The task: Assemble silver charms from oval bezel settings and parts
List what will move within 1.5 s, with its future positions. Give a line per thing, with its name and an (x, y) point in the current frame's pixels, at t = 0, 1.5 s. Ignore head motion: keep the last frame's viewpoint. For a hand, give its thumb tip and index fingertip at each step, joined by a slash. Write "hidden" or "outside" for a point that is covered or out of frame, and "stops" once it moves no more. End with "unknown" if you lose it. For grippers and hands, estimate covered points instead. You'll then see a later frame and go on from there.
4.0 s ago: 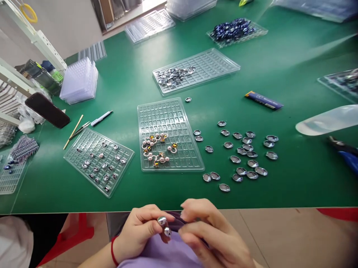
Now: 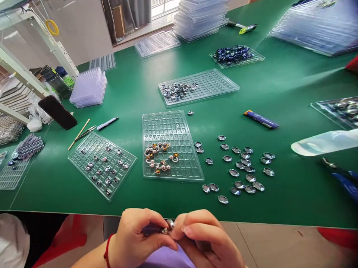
left hand: (185, 250)/(169, 233) (164, 233)/(173, 229)
right hand: (182, 232)/(184, 234) (177, 233)/(165, 219)

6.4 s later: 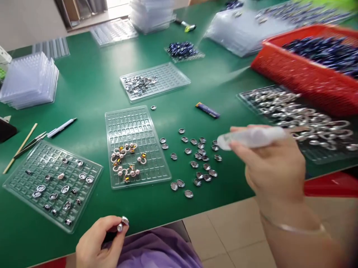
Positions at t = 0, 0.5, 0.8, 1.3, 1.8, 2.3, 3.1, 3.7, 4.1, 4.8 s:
silver charm with oval cap and bead: (123, 224) (133, 230) (132, 247) (133, 259) (140, 264) outside outside (136, 267) outside outside
translucent glue squeeze bottle: (253, 138) (249, 131) stops
left hand: (121, 226)/(122, 222) (129, 231)/(130, 236) (128, 249)/outside (131, 254)/(121, 241) outside/(141, 238) outside/(143, 240) outside/(144, 239) outside/(139, 238) outside/(139, 240) outside/(138, 243)
right hand: (226, 142)/(243, 133) (193, 174)/(190, 167) (133, 248)/(120, 237) (135, 256)/(119, 254) outside outside (142, 265)/outside (136, 261)/outside (136, 261)/outside (137, 262)/outside

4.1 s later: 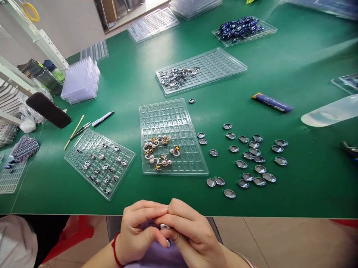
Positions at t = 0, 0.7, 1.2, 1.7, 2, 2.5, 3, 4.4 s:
silver charm with oval cap and bead: (166, 231) (166, 233) (166, 233) (166, 233) (167, 232) (166, 229) (167, 228) (169, 224)
left hand: (172, 248)/(170, 211) (172, 253)/(168, 212) (172, 256)/(168, 212) (173, 256)/(169, 211) (171, 252)/(168, 209) (170, 250)/(168, 208) (174, 254)/(170, 209) (170, 220)/(175, 222)
right hand: (166, 226)/(154, 228) (166, 227)/(156, 229) (167, 228)/(157, 233) (168, 229)/(156, 229) (166, 227)/(156, 228) (166, 228)/(156, 225) (169, 228)/(161, 221) (178, 211)/(183, 231)

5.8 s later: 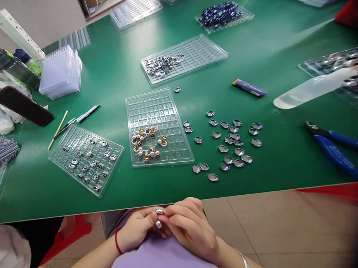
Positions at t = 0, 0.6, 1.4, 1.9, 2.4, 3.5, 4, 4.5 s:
silver charm with oval cap and bead: (159, 217) (159, 220) (159, 223) (161, 225) (161, 225) (299, 126) outside hidden
left hand: (158, 211)/(173, 220) (157, 213)/(173, 222) (158, 218)/(176, 221) (159, 218)/(176, 227) (160, 218)/(175, 226) unknown
right hand: (167, 214)/(167, 222) (172, 222)/(172, 229) (173, 218)/(177, 225) (176, 222)/(176, 241) (178, 225)/(177, 244) (303, 132)/(326, 128) outside (158, 142)/(152, 142)

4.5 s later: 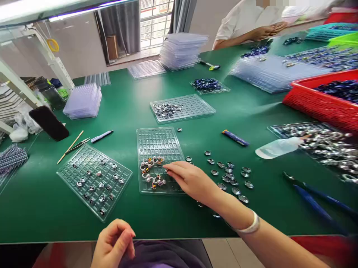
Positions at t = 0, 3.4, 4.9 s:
ring charm with gold setting and pearl bead: (167, 169) (142, 232) (141, 236)
left hand: (129, 230)/(133, 240) (146, 243)/(144, 228) (142, 239)/(152, 230)
right hand: (169, 171)/(162, 170) (153, 240)/(149, 241) (150, 241)/(145, 245)

